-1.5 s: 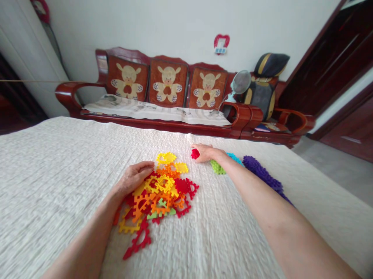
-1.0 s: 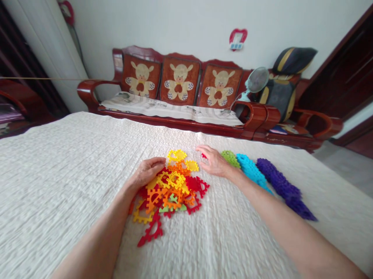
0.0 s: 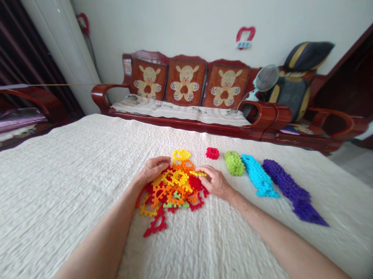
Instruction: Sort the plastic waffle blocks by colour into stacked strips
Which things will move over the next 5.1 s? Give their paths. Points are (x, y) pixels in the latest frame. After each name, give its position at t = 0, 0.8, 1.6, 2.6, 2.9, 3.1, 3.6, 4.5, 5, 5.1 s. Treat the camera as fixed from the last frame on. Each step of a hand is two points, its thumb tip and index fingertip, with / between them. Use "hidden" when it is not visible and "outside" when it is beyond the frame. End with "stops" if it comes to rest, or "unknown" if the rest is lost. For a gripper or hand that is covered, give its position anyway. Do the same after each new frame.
solid red square block: (195, 183) (195, 183) (202, 187) (213, 155) (211, 156) (212, 155) (212, 155) (212, 155) hidden hidden
red square frame block: (196, 201) (196, 201) (196, 201) (196, 201) (196, 201) (196, 201) (196, 201) (203, 217) (213, 156) (213, 155)
right hand: (202, 177)/(196, 171) (202, 176)/(197, 167) (199, 198)/(192, 180) (213, 162)/(211, 150) (213, 162)/(210, 152) (213, 175)/(209, 172) (209, 197)/(208, 200) (218, 222)/(213, 226) (216, 164)/(216, 165) (216, 164)/(216, 165)

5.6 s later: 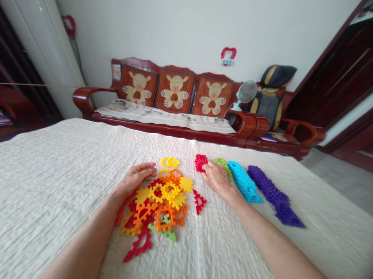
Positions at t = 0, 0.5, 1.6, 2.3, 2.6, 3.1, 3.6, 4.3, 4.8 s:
red window square block: hidden hidden (157, 173) (172, 189) (203, 164) stops
left hand: (155, 169)/(155, 166) (149, 166)/(151, 162) (154, 169)/(153, 168) (173, 182)/(175, 182) (131, 162)/(133, 161) (129, 167)/(131, 165) (129, 168)/(132, 166) (117, 196)/(120, 187) (138, 185)/(143, 172)
right hand: (206, 172)/(205, 174) (193, 179)/(189, 178) (187, 185)/(182, 180) (184, 189)/(176, 188) (209, 163)/(203, 160) (208, 167)/(204, 165) (209, 173)/(203, 170) (213, 189)/(208, 187) (213, 189)/(207, 186)

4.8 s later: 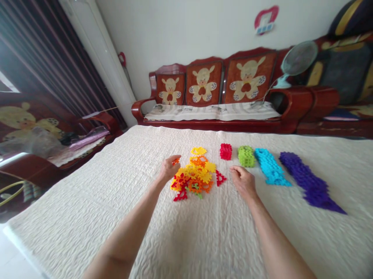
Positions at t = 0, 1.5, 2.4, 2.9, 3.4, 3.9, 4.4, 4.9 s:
solid red square block: hidden (194, 174) (192, 173) (202, 159) (233, 173) (225, 157) (222, 154) (213, 154)
left hand: (177, 164)/(180, 157) (186, 154)/(189, 153) (183, 155)/(188, 152) (184, 156)/(188, 153) (184, 156)/(188, 154) (184, 155)/(188, 154) (185, 156)/(188, 154) (183, 154)/(186, 151)
right hand: (233, 170)/(229, 169) (233, 171)/(229, 169) (189, 169)/(186, 169) (204, 158)/(201, 157) (237, 176)/(228, 166) (228, 162)/(221, 152) (227, 160)/(220, 150) (197, 177)/(192, 176)

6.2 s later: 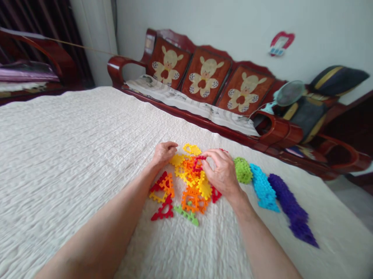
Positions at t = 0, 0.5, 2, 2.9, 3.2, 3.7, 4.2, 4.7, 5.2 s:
red square frame block: (200, 161) (223, 161) (223, 163) hidden hidden hidden hidden hidden hidden
red triangle block: (160, 183) (160, 183) (158, 188) (214, 159) (225, 165) (224, 164) (224, 167) (225, 170) (225, 170)
left hand: (174, 148)/(177, 147) (175, 149)/(177, 147) (169, 141)/(170, 138) stops
right hand: (206, 160)/(202, 157) (230, 162)/(228, 160) (165, 192)/(159, 179) (218, 156)/(212, 152) (235, 166)/(226, 161) (230, 169)/(222, 166) (233, 166)/(227, 161) (173, 204)/(166, 199) (165, 219)/(161, 214)

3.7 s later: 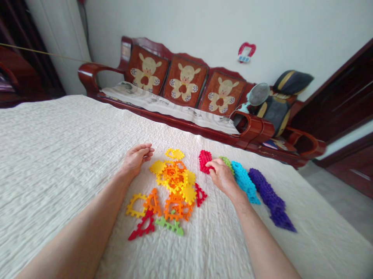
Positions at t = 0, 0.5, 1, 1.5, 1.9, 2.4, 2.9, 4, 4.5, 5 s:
red triangle block: (144, 226) (144, 226) (144, 226) (140, 231) (159, 203) (193, 177) (212, 195) (207, 171) stops
right hand: (212, 169)/(205, 167) (215, 165)/(209, 161) (153, 217)/(144, 212) (144, 235)/(141, 230) (162, 210)/(155, 201) (197, 179)/(188, 174) (219, 196)/(215, 190) (211, 177)/(208, 167) (204, 193)/(207, 196) (211, 190)/(211, 191)

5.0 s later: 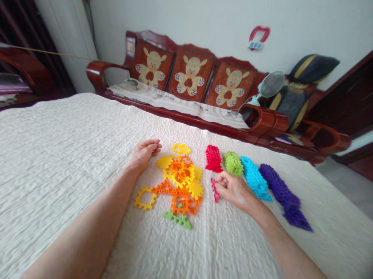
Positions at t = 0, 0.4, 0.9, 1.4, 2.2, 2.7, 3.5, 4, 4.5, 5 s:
red triangle block: (215, 190) (217, 201) (216, 173) (214, 167) stops
bunch of orange and yellow waffle blocks: (181, 182) (181, 182) (181, 182) (181, 182) (177, 191) (177, 203) (179, 205) (186, 236) (177, 259) (177, 262)
left hand: (158, 145)/(159, 142) (159, 145)/(159, 143) (159, 146)/(159, 143) (160, 146)/(160, 143) (177, 165)/(179, 163) (175, 155)/(180, 151) (169, 184)/(173, 174) (167, 218)/(171, 203) (135, 247)/(142, 227) (138, 247)/(148, 229)
right hand: (218, 185)/(218, 186) (219, 193)/(217, 196) (223, 175)/(218, 176) (222, 171)/(218, 167) (189, 212)/(186, 196) (195, 205)/(190, 190) (191, 200)/(188, 185) (206, 230)/(199, 214) (213, 265)/(205, 241) (204, 276)/(195, 256)

